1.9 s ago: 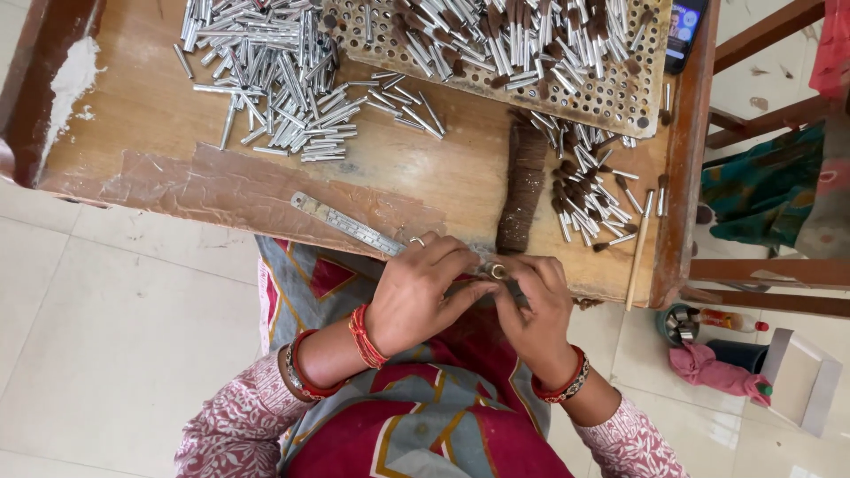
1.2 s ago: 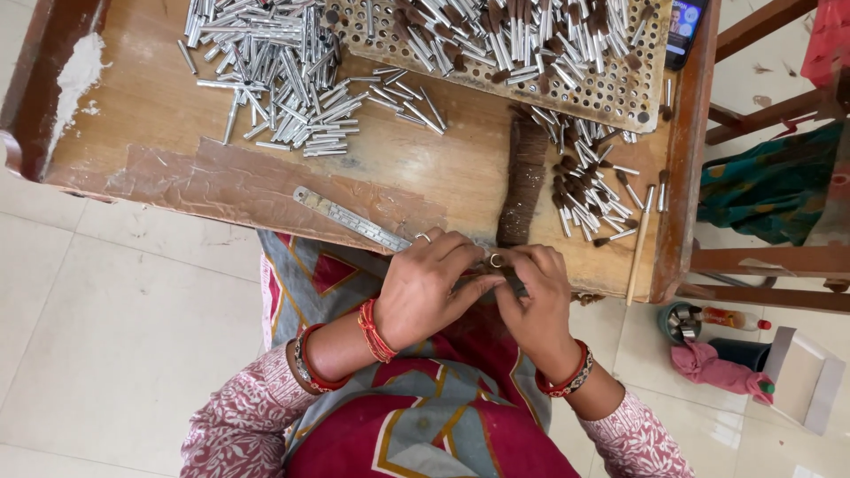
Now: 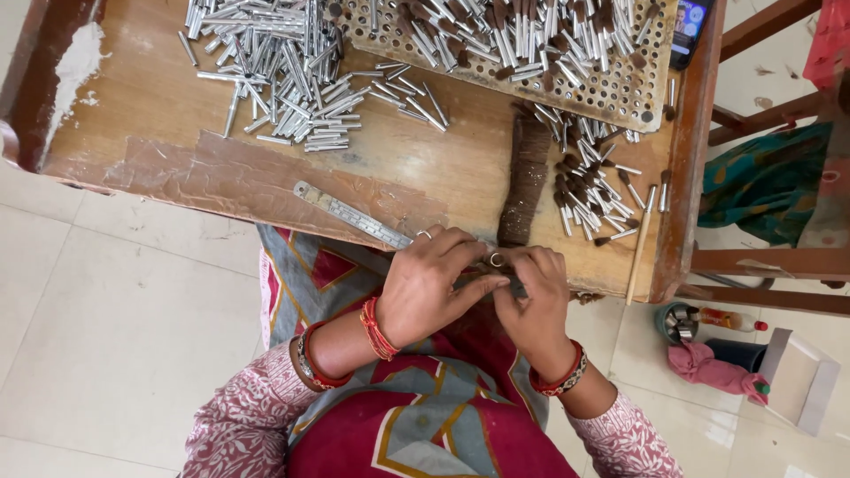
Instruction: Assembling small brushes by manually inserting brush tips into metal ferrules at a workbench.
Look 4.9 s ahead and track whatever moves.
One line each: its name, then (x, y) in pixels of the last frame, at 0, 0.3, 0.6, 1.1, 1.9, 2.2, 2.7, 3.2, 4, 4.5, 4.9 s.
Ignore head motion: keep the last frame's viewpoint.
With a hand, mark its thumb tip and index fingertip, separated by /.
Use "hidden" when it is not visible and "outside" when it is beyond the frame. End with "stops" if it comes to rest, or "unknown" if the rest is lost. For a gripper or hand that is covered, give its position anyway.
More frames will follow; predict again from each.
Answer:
brown bristle tuft: (497, 259) (499, 265) (496, 261) (490, 257) (498, 294) (495, 299) (479, 297) (479, 306) (501, 286) (495, 289) (500, 295)
left hand: (495, 285)/(483, 254) (491, 275)/(484, 254) (485, 272)/(481, 256) (478, 278)/(482, 257) (483, 290)/(498, 304) (481, 299)/(492, 305) (470, 296)/(472, 298) (473, 307)/(472, 309) (268, 139)/(268, 137) (463, 278)/(471, 270) (474, 279)/(477, 278)
right hand: (505, 283)/(502, 257) (503, 279)/(505, 262) (495, 291)/(502, 259) (496, 270)/(495, 250) (511, 299)/(511, 287) (505, 303)/(504, 291) (492, 323)/(491, 291) (495, 316)/(489, 295) (513, 295)/(512, 277) (510, 292)/(512, 282) (508, 296)/(509, 287)

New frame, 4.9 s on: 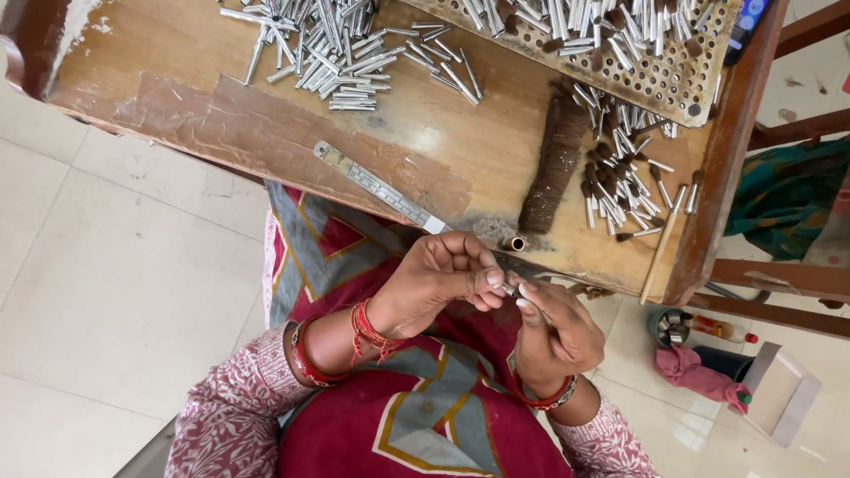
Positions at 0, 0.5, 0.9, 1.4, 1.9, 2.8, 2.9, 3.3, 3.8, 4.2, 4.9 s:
brown bristle tuft: (517, 292) (511, 290) (514, 283) (519, 293) (522, 294) (525, 290) (525, 288) (513, 291) (503, 259) (487, 223) (503, 240)
silver metal ferrule: (507, 287) (502, 283) (504, 278) (506, 284) (510, 287) (513, 283) (513, 282) (499, 281) (481, 238) (474, 209) (493, 226)
thin wooden stick: (663, 244) (663, 244) (663, 244) (663, 244) (663, 244) (663, 244) (663, 244) (663, 244) (672, 243) (603, 249) (527, 274)
left hand: (492, 273)/(494, 272) (488, 270)/(487, 268) (488, 268)/(485, 266) (488, 274)/(487, 267) (490, 278)/(490, 269) (487, 277)/(486, 267) (487, 277)/(486, 267) (496, 289)/(499, 270) (470, 240)/(473, 229) (469, 216)/(465, 205) (484, 236)/(478, 223)
right hand: (525, 294)/(528, 284) (512, 291)/(519, 277) (516, 291)/(524, 269) (504, 303)/(524, 259) (519, 301)/(530, 275) (502, 317)/(539, 275) (499, 320)/(531, 275) (516, 298)/(527, 286) (661, 242)/(691, 231) (609, 274)/(616, 243) (532, 285)/(527, 259)

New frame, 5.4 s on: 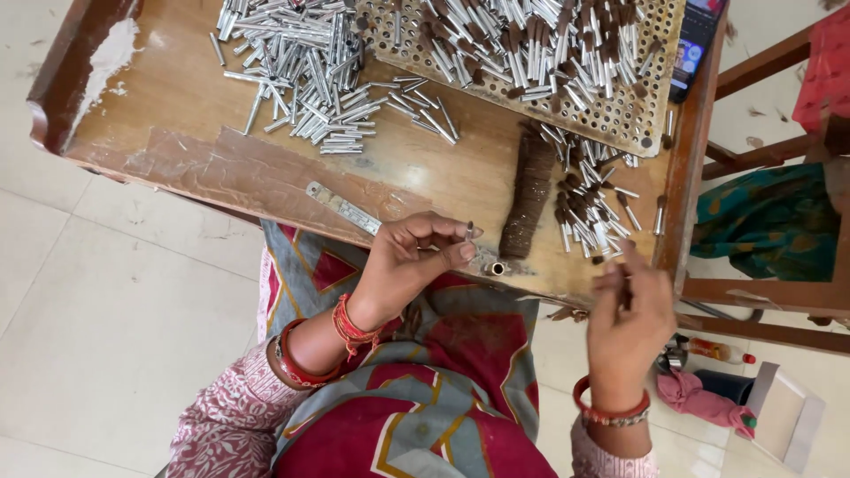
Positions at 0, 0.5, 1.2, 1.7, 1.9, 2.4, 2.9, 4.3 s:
brown bristle tuft: (470, 227) (509, 286) (510, 291) (502, 285) (501, 282) (480, 280) (494, 299) (461, 287)
silver metal ferrule: (469, 239) (503, 291) (505, 298) (499, 290) (497, 291) (481, 294) (488, 305) (467, 295)
thin wooden stick: (624, 276) (663, 232) stops
left hand: (465, 251)/(469, 233) (497, 304)/(502, 289) (500, 313)/(501, 301) (494, 311)/(488, 285) (480, 325)/(480, 305) (474, 315)/(466, 290) (481, 319)/(483, 305) (460, 303)/(463, 295)
right hand: (614, 271)/(623, 241) (512, 298)/(514, 276) (517, 294)/(519, 288) (501, 301)/(510, 292) (502, 307)/(501, 298) (486, 313)/(504, 297) (503, 310)/(501, 290) (473, 312)/(476, 296)

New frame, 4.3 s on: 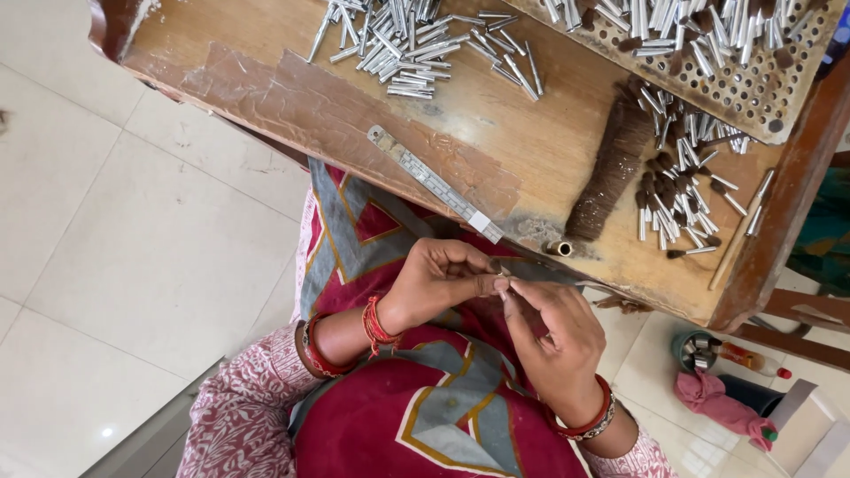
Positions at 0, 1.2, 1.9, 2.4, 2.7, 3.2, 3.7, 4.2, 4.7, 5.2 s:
brown bristle tuft: (498, 267) (492, 227) hidden hidden hidden hidden hidden hidden hidden hidden
silver metal ferrule: (503, 276) (479, 224) hidden hidden hidden hidden hidden hidden hidden hidden
brown bristle tuft: hidden hidden hidden (582, 253) (577, 255) (588, 268) (573, 249) (579, 257) (578, 262) (571, 274)
left hand: (494, 283)/(497, 275) (487, 228)/(487, 213) (584, 222)/(590, 216) (591, 223)/(594, 215) (578, 237)/(592, 217) (595, 237)/(621, 212) (585, 219)/(602, 187) (580, 240)/(600, 210) (585, 230)/(609, 205) (542, 251)/(534, 237)
right hand: (508, 296)/(516, 280) (574, 278)/(582, 259) (612, 290)/(592, 259) (611, 287)/(586, 252) (585, 272)/(588, 255) (593, 275)/(594, 267) (583, 264)/(592, 250) (584, 268)/(587, 253) (578, 273)/(586, 259) (573, 283)/(577, 270)

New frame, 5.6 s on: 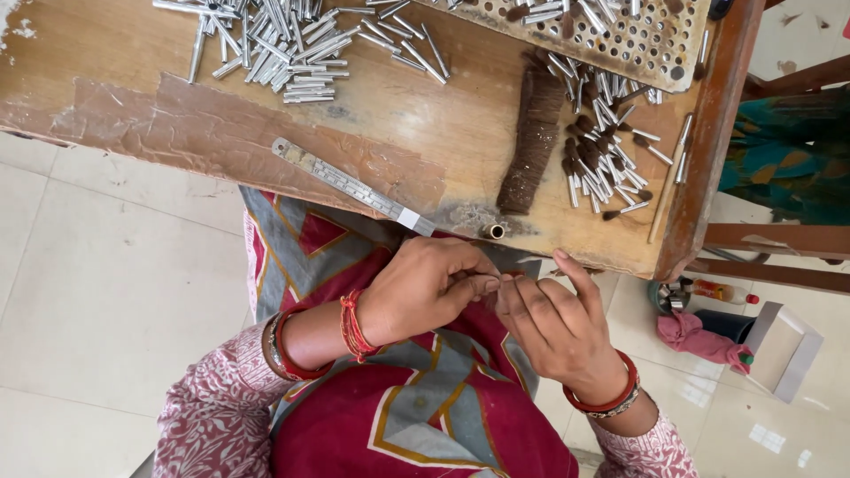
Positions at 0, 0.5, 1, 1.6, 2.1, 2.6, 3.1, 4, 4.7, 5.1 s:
small brass cup mould: (495, 231) (495, 231) (498, 248) (502, 251) (498, 255) (494, 254) (509, 240) (512, 236) (514, 244) (508, 238)
brown bristle tuft: (498, 281) (499, 287) (515, 254) (504, 247) (501, 253) (498, 252) (514, 237) (515, 235) (515, 242) (509, 237)
left hand: (487, 285)/(487, 280) (493, 288)/(496, 293) (489, 261)/(491, 233) (486, 258)/(502, 242) (487, 266)/(499, 204) (482, 267)/(499, 190) (462, 249)/(474, 189) (328, 128)/(333, 113) (464, 243)/(456, 220) (502, 261)/(496, 233)
right hand: (510, 286)/(510, 277) (500, 300)/(505, 282) (524, 259)/(524, 249) (511, 264)/(513, 244) (506, 275)/(516, 239) (498, 278)/(508, 238) (509, 249)/(515, 227) (506, 242)/(513, 225) (504, 246)/(513, 231) (513, 256)/(510, 228)

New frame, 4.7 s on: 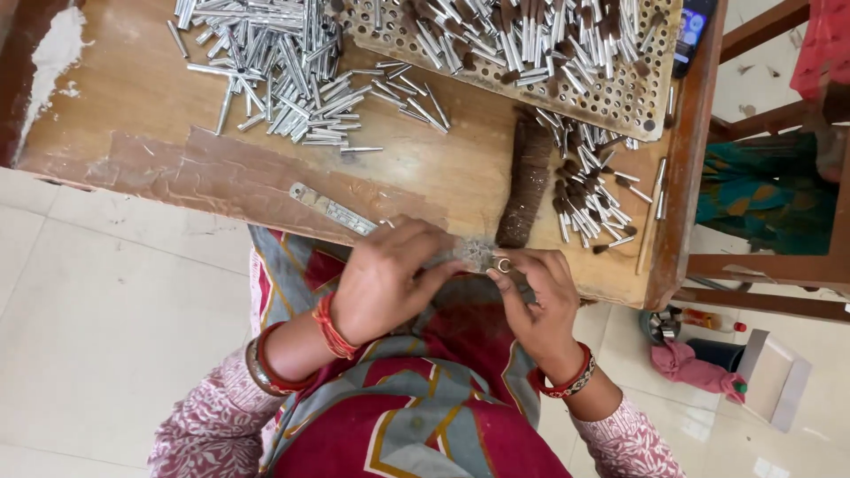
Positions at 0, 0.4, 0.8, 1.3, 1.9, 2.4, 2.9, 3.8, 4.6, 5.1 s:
brown bristle tuft: (505, 264) (498, 259) (498, 257) (493, 257) (501, 295) (496, 304) (484, 301) (493, 303) (490, 289) (499, 307)
silver metal ferrule: hidden hidden hidden hidden hidden hidden hidden hidden (451, 238) (490, 301)
left hand: (457, 264)/(449, 243) (492, 281)/(486, 255) (485, 269)/(482, 253) (480, 273)/(480, 256) (485, 296)/(493, 291) (482, 305)/(490, 306) (476, 302)/(476, 305) (355, 175)/(355, 169) (446, 250)/(465, 228) (475, 286)/(476, 284)
right hand: (494, 269)/(502, 255) (504, 278)/(499, 251) (501, 283)/(502, 255) (496, 267)/(496, 248) (515, 297)/(516, 283) (509, 307)/(509, 293) (490, 320)/(495, 286) (503, 305)/(502, 291) (504, 297)/(504, 287) (506, 306)/(511, 297)

